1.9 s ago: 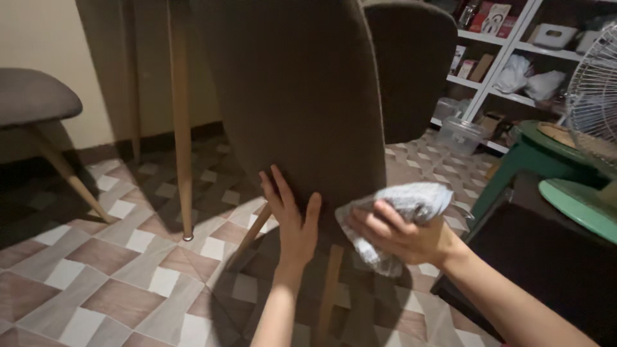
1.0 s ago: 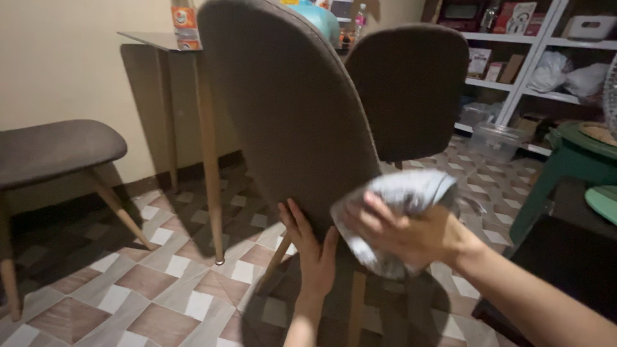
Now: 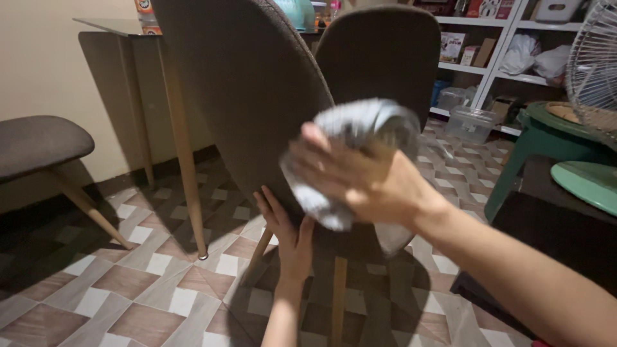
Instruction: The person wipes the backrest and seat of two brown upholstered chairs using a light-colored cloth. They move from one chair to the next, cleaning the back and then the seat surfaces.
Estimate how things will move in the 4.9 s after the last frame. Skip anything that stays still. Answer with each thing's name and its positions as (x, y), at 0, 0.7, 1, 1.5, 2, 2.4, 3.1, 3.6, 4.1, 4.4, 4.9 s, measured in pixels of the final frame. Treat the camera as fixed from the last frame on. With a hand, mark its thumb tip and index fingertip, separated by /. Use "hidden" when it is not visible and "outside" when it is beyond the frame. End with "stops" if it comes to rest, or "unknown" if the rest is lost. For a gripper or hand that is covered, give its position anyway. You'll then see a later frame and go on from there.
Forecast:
light blue-gray cloth: (352, 154) (299, 46) (300, 79) (326, 155) (332, 156) (291, 88) (318, 165) (345, 212) (361, 248) (366, 253) (373, 275)
left hand: (310, 215)/(263, 189) (311, 212)/(267, 188) (297, 211)/(267, 188) (279, 214)/(268, 185) (285, 215)/(268, 186) (296, 210)/(259, 188) (299, 215)/(270, 184) (281, 216)/(266, 179) (292, 213)/(266, 178) stops
right hand: (314, 174)/(287, 168) (250, 90)/(220, 28) (262, 103)/(231, 57) (291, 175)/(270, 134) (294, 166)/(264, 131) (246, 110)/(218, 55) (278, 178)/(253, 145) (322, 219)/(291, 195) (340, 252)/(312, 240) (346, 260)/(330, 239) (351, 276)/(330, 262)

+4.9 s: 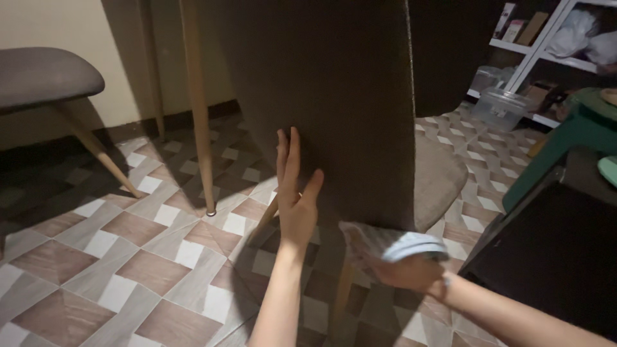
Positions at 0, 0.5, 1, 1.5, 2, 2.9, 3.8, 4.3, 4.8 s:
light blue-gray cloth: (395, 249) (388, 190) (371, 97) (364, 32) outside (342, 123) (351, 211) (368, 242) (368, 240)
left hand: (320, 173)/(294, 128) (296, 170)/(296, 129) (305, 164)/(300, 133) (314, 163)/(300, 130) (319, 165)/(300, 131) (301, 171)/(280, 144) (291, 176)/(281, 150) (288, 177)/(275, 147) (286, 175)/(277, 147)
right hand: (370, 247)/(352, 230) (367, 199)/(343, 172) (328, 114)/(311, 83) (313, 51)/(299, 22) outside (307, 132)/(291, 100) (327, 226)/(317, 196) (343, 248)/(327, 228) (346, 251)/(335, 226)

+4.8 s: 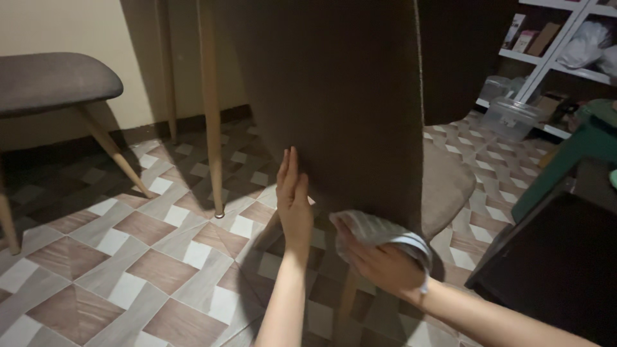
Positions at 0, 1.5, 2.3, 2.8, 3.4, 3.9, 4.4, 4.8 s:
light blue-gray cloth: (381, 241) (358, 144) outside outside outside outside outside outside
left hand: (303, 175)/(294, 148) (261, 105)/(273, 84) (300, 115)/(295, 98) (288, 116)/(299, 96) outside outside outside outside
right hand: (359, 251)/(348, 226) (337, 166)/(297, 133) (284, 12)/outside outside outside outside outside outside

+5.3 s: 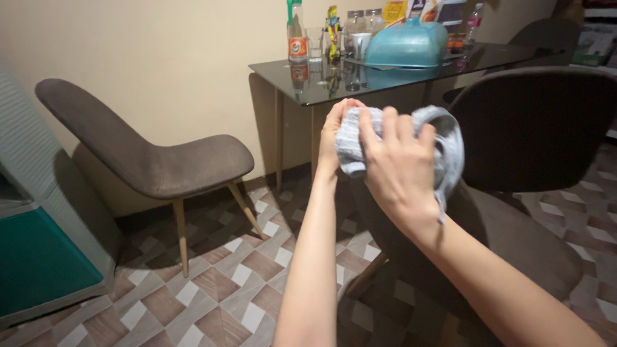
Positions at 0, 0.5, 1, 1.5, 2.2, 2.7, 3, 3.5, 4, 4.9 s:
light blue-gray cloth: (399, 147) (396, 147) (384, 181) (382, 163) (376, 158) (380, 162) (377, 185) (399, 237) (402, 243) (393, 252)
left hand: (346, 104)/(360, 111) (353, 106)/(365, 108) (353, 105)/(364, 106) (351, 101)/(366, 105) (337, 94)/(368, 106) (355, 105)/(368, 106) (354, 105)/(367, 105) (353, 105)/(366, 106) (349, 107)/(362, 107) (345, 107)/(359, 109)
right hand: (378, 147)/(367, 109) (375, 145)/(365, 106) (371, 187)/(364, 154) (361, 167)/(361, 138) (356, 164)/(353, 135) (355, 177)/(360, 159) (362, 189)/(363, 171) (384, 238)/(375, 211) (386, 246)/(375, 218) (376, 257)/(367, 233)

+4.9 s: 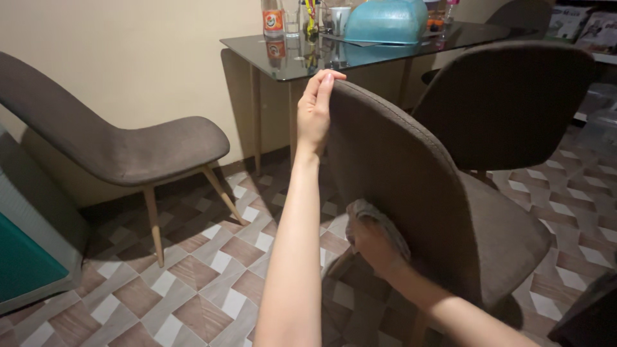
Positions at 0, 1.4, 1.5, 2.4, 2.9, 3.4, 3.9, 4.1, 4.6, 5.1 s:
light blue-gray cloth: (378, 227) (467, 223) (470, 216) (406, 169) (392, 180) (407, 171) (412, 187) (414, 185) (403, 219) (403, 214)
left hand: (327, 77)/(342, 79) (324, 75)/(337, 78) (325, 72)/(337, 77) (329, 68)/(329, 82) (331, 93)/(340, 105) (346, 123)/(335, 115) (344, 167)/(317, 165) (350, 167)/(318, 162) (355, 170)/(322, 171) (359, 178)/(332, 173)
right hand: (362, 233)/(353, 210) (430, 229)/(434, 208) (432, 224)/(447, 197) (386, 175)/(372, 167) (383, 178)/(382, 160) (403, 189)/(381, 147) (418, 211)/(395, 159) (408, 195)/(398, 162) (406, 221)/(406, 205) (408, 207)/(413, 194)

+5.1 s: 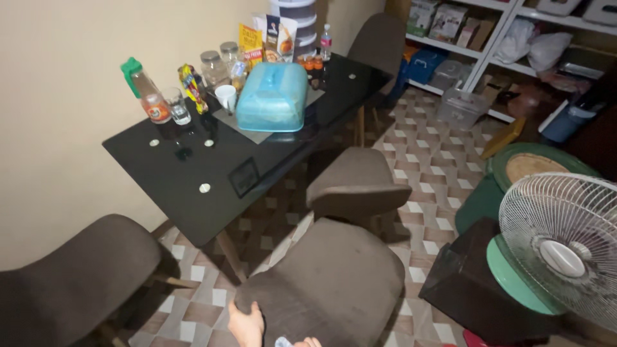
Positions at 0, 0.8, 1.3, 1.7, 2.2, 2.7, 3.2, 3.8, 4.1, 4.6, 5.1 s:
light blue-gray cloth: (284, 342) (417, 264) (405, 222) (397, 218) (406, 174) (401, 136) (392, 148) (365, 185) (353, 214) (345, 267) (355, 340)
brown upholstered chair: (357, 188) (357, 188) (357, 188) (357, 182) (356, 164) (363, 142) (361, 133) stops
left hand: (255, 302)/(234, 299) (352, 274)/(352, 267) (323, 208)/(322, 221) (327, 206)/(330, 209) (350, 188)/(343, 188) (360, 157)/(362, 157) (359, 157)/(360, 162) (294, 211)/(292, 209) (250, 254)/(245, 250) (237, 288)/(206, 290) (233, 283)/(213, 282)
right hand: (287, 334)/(291, 319) (415, 240)/(420, 234) (403, 193)/(399, 210) (388, 199)/(391, 206) (397, 161)/(400, 164) (393, 123)/(395, 124) (392, 133)/(396, 131) (361, 170)/(365, 166) (347, 199)/(350, 196) (330, 254)/(330, 248) (337, 321)/(339, 317)

